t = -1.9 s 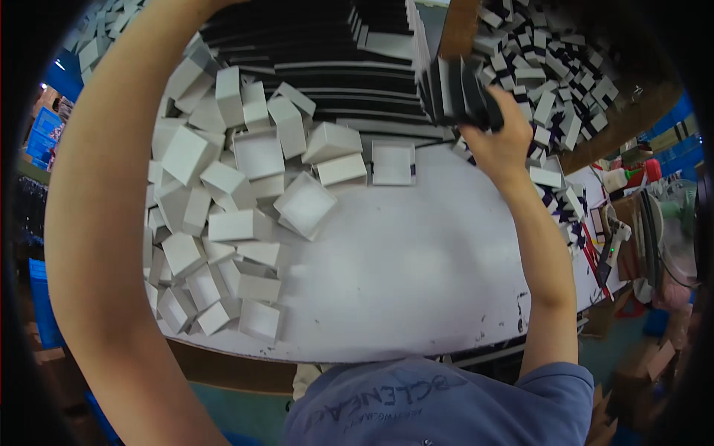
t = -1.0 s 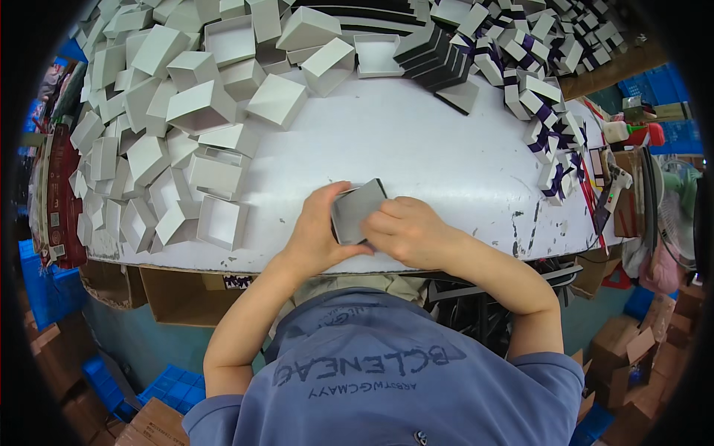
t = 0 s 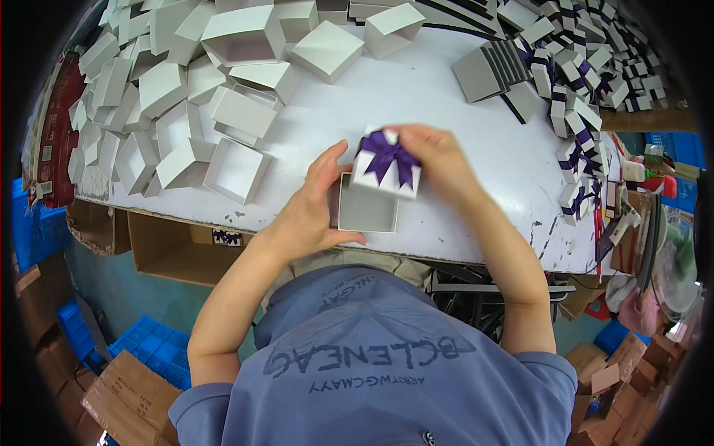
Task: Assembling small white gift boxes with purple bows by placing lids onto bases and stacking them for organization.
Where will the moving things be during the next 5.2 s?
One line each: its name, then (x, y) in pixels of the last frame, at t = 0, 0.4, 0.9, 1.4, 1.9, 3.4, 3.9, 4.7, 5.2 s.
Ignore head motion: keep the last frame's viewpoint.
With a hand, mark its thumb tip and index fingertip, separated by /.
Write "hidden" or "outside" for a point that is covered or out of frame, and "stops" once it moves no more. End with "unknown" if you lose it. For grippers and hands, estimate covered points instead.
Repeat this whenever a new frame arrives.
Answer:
white box base: (367, 204) (282, 237) (221, 263) hidden hidden hidden hidden hidden hidden
white lid with purple bow: (388, 162) (369, 209) (216, 254) hidden hidden hidden hidden hidden hidden
white box base: (235, 171) (235, 171) (235, 171) (284, 177) (369, 182) hidden hidden hidden hidden
grey foam pad: (475, 76) (475, 76) (485, 68) (411, 71) (408, 139) hidden hidden hidden hidden
white lid with purple bow: hidden hidden hidden hidden hidden (361, 214) (185, 220) stops
white box base: (243, 114) (243, 114) (243, 114) (243, 114) (243, 114) (243, 114) (262, 111) (383, 201) (376, 196)
grey foam pad: hidden hidden hidden hidden (438, 102) (438, 102) (459, 85) (427, 176) (373, 196)
left hand: (361, 245)/(337, 157) (361, 235)/(378, 172) (240, 274)/(185, 257) (295, 210)/(282, 197) (362, 209)/(348, 149) (335, 240)/(345, 172) (269, 112)/(239, 87) (370, 239)/(364, 224) (368, 235)/(389, 190)
right hand: (397, 134)/(380, 131) (376, 201)/(375, 164) (497, 86)/(487, 47) (433, 96)/(420, 77) (422, 180)/(406, 164) (383, 221)/(372, 177) (444, 109)/(458, 77) (428, 201)/(437, 166) (439, 164)/(446, 126)

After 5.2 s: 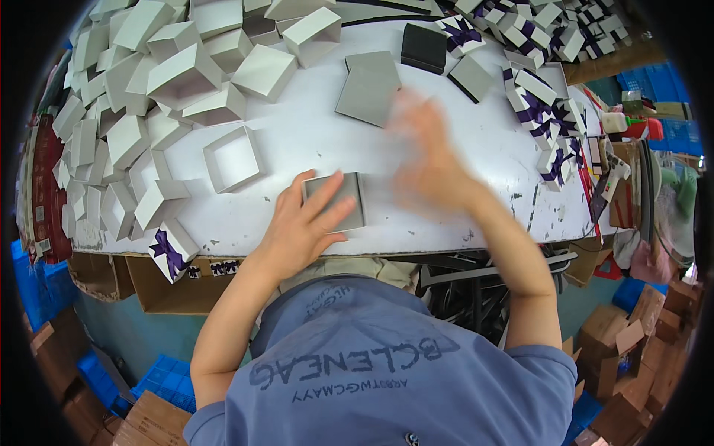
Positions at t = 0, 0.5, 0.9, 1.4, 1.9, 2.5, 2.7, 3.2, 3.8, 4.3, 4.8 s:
white lid with purple bow: (460, 33) (422, 72) (351, 208) (209, 228) (199, 237) stops
white box base: (233, 158) (233, 158) (233, 158) (233, 158) (338, 207) (298, 217) (297, 217) hidden hidden hidden hidden
grey foam pad: (366, 97) (366, 97) (366, 97) (359, 89) (347, 195) (297, 218) (295, 218) hidden hidden hidden hidden
white lid with purple bow: hidden hidden hidden hidden hidden (513, 98) (476, 110) (323, 213) (303, 207) (303, 208) (300, 214)
left hand: (343, 241)/(348, 193) (339, 240)/(319, 181) (341, 240)/(348, 177) (234, 224)/(197, 180) (329, 244)/(326, 176) (299, 252)/(315, 218) (303, 248)/(321, 223) (323, 240)/(302, 176) (311, 237)/(282, 172) (312, 240)/(270, 170) (296, 251)/(271, 188)
right hand: (399, 157)/(399, 118) (431, 120)/(441, 75) (376, 237)/(350, 200) (370, 106)/(370, 86) (343, 250)/(343, 244) (506, 93)/(521, 80) (471, 122)/(481, 90) (340, 243)/(314, 196) (328, 232)/(293, 192) (335, 238)/(297, 209) (337, 203)/(306, 167)

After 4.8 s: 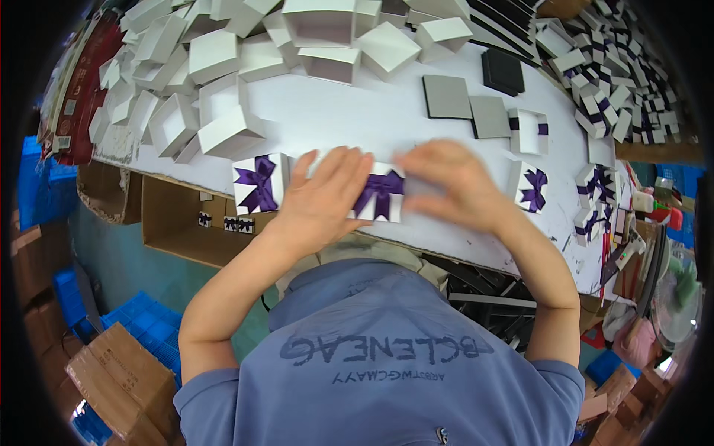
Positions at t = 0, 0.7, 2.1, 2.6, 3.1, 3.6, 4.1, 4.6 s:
white box base: (230, 130) (320, 101) hidden hidden hidden hidden hidden hidden
grey foam pad: (446, 97) (392, 158) hidden hidden hidden hidden hidden hidden
white lid with purple bow: (529, 187) (529, 187) (396, 185) (276, 199) hidden hidden hidden hidden
white box base: (221, 98) (221, 98) (221, 98) (221, 98) (364, 177) (357, 180) hidden hidden
grey foam pad: (490, 117) (490, 117) (490, 117) (487, 119) (423, 145) (358, 180) hidden hidden
white lid with purple bow: (529, 132) (529, 132) (529, 132) (529, 132) (529, 132) (528, 136) (400, 182) (295, 175)
left hand: (356, 227)/(361, 158) (331, 171)/(324, 117) (382, 217)/(399, 154) (273, 223)/(249, 151) (342, 201)/(338, 188) (345, 216)/(373, 185) (383, 213)/(399, 146) (304, 191)/(297, 122)
right hand: (418, 194)/(405, 152) (420, 182)/(401, 169) (397, 220)/(394, 175) (463, 149)/(485, 114) (448, 176)/(444, 164) (524, 157)/(506, 109) (413, 219)/(407, 167) (497, 83)/(518, 61)

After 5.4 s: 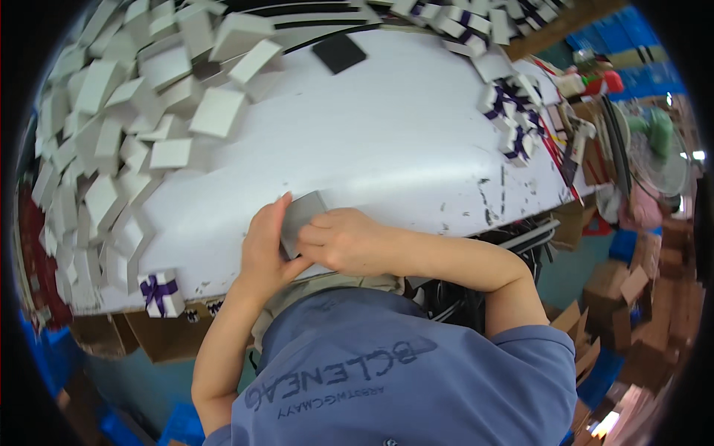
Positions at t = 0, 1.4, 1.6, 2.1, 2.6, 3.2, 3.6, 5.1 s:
white lid with purple bow: hidden (177, 269) (169, 284) (169, 284) (169, 284) (169, 284) (157, 305) hidden
white box base: (178, 154) (178, 154) (175, 157) (288, 227) (288, 227) hidden hidden hidden
grey and black foam pad: (339, 52) (333, 51) (323, 59) (298, 211) (287, 228) hidden hidden hidden
white lid with purple bow: hidden (487, 131) (487, 131) (487, 131) (475, 133) (315, 233) (211, 285) hidden
white box base: hidden (255, 70) (255, 70) (255, 70) (255, 70) (255, 70) (255, 70) (303, 206)
left hand: (311, 254)/(283, 202) (211, 271)/(155, 243) (213, 171)/(179, 172) (317, 237)/(285, 207) (300, 260)/(306, 223) (317, 262)/(306, 199) (230, 305)/(186, 272) (323, 234)/(287, 172)
right hand: (329, 253)/(312, 247) (340, 68)/(350, 34) (338, 68)/(347, 37) (336, 235)/(325, 226) (456, 142)/(479, 118) (339, 262)/(308, 224) outside (349, 215)/(340, 208)

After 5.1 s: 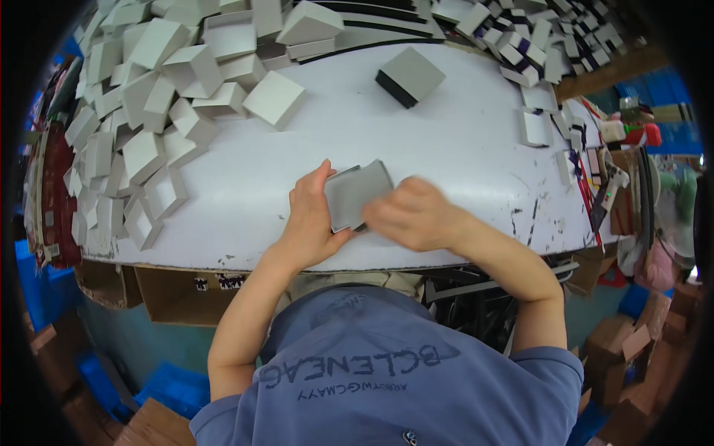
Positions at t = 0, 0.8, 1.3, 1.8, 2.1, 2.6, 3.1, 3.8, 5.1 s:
white box base: (344, 202) (360, 221) hidden hidden hidden hidden hidden hidden hidden
grey foam pad: (361, 194) (359, 226) hidden hidden hidden hidden hidden hidden hidden
white lid with purple bow: (534, 127) (371, 189) (339, 223) (230, 246) (230, 246) (230, 246) (230, 246) (230, 246) hidden
white box base: (273, 99) (273, 99) (273, 99) (284, 104) (344, 206) (311, 223) (251, 208) hidden hidden
grey foam pad: (412, 74) (412, 74) (412, 74) (398, 77) (363, 199) (312, 222) (251, 208) hidden hidden
white lid with purple bow: hidden hidden hidden hidden hidden hidden (489, 54) (297, 221) (156, 267)
white box base: (165, 191) (165, 191) (165, 191) (165, 191) (165, 191) (165, 191) (165, 191) (165, 191) (276, 225)
grey foam pad: hidden hidden hidden hidden (391, 82) (391, 82) (391, 82) (391, 82) (281, 222)
left hand: (355, 231)/(333, 166) (354, 246)/(341, 190) (320, 262)/(322, 196) (304, 128)/(279, 79) (351, 236)/(331, 171) (317, 262)/(328, 231) (268, 240)/(268, 217) (307, 251)/(281, 193) (301, 255)/(285, 214)
right hand: (385, 218)/(379, 210) (387, 164)/(379, 159) (377, 171)/(378, 155) (417, 74)/(419, 72) (385, 230)/(378, 219) (536, 38)/(560, 44) (458, 69)/(493, 46) (290, 203)/(281, 191) (336, 226)/(321, 193)

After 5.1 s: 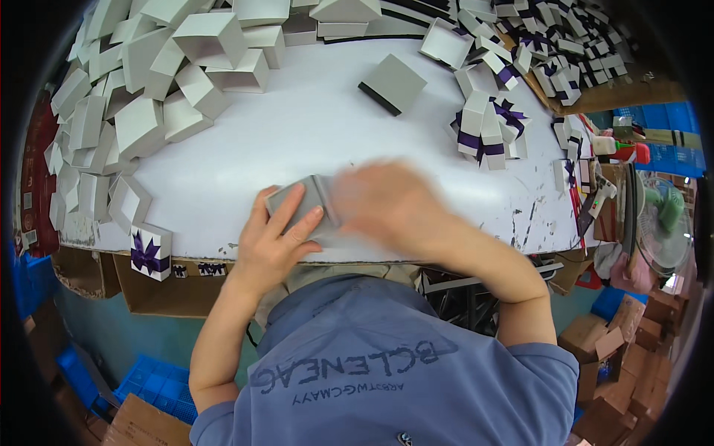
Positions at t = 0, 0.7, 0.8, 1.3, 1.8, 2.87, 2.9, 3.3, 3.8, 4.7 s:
white box base: (299, 210) (303, 237) hidden hidden hidden hidden hidden hidden hidden hidden
white lid with purple bow: (472, 124) (308, 199) (307, 213) (251, 219) hidden hidden hidden hidden hidden hidden
white box base: (129, 203) (129, 203) (129, 203) (129, 203) (139, 198) (303, 235) (304, 235) hidden hidden hidden
grey foam pad: (393, 84) (393, 84) (393, 84) (393, 84) (391, 80) (307, 234) (307, 234) hidden hidden hidden
white lid with purple bow: (492, 136) (492, 136) (492, 136) (492, 136) (492, 136) (305, 194) (304, 196) (308, 218) hidden hidden
white box base: hidden hidden hidden hidden hidden (114, 214) (114, 214) (114, 214) (124, 203) (336, 219)
grey foam pad: hidden hidden hidden hidden hidden (385, 91) (385, 91) (385, 91) (393, 66) (336, 219)
white lid with purple bow: hidden (469, 135) (469, 135) (469, 135) (469, 135) (469, 135) (469, 135) (469, 135) (440, 145) (382, 166)
left hand: (314, 242)/(310, 198) (319, 245)/(267, 177) (316, 248)/(280, 176) (259, 257)/(227, 199) (158, 214)/(151, 213) (308, 244)/(269, 176) (309, 245)/(272, 175) (305, 249)/(287, 186) (148, 206)/(113, 181) (334, 249)/(315, 193)
right hand: (361, 215)/(353, 179) (329, 232)/(311, 173) (338, 242)/(309, 191) (368, 208)/(343, 161) (401, 94)/(406, 80) (309, 173)/(301, 155) (307, 177)/(298, 159) (314, 192)/(301, 167) (410, 92)/(404, 72) (396, 149)/(389, 135)

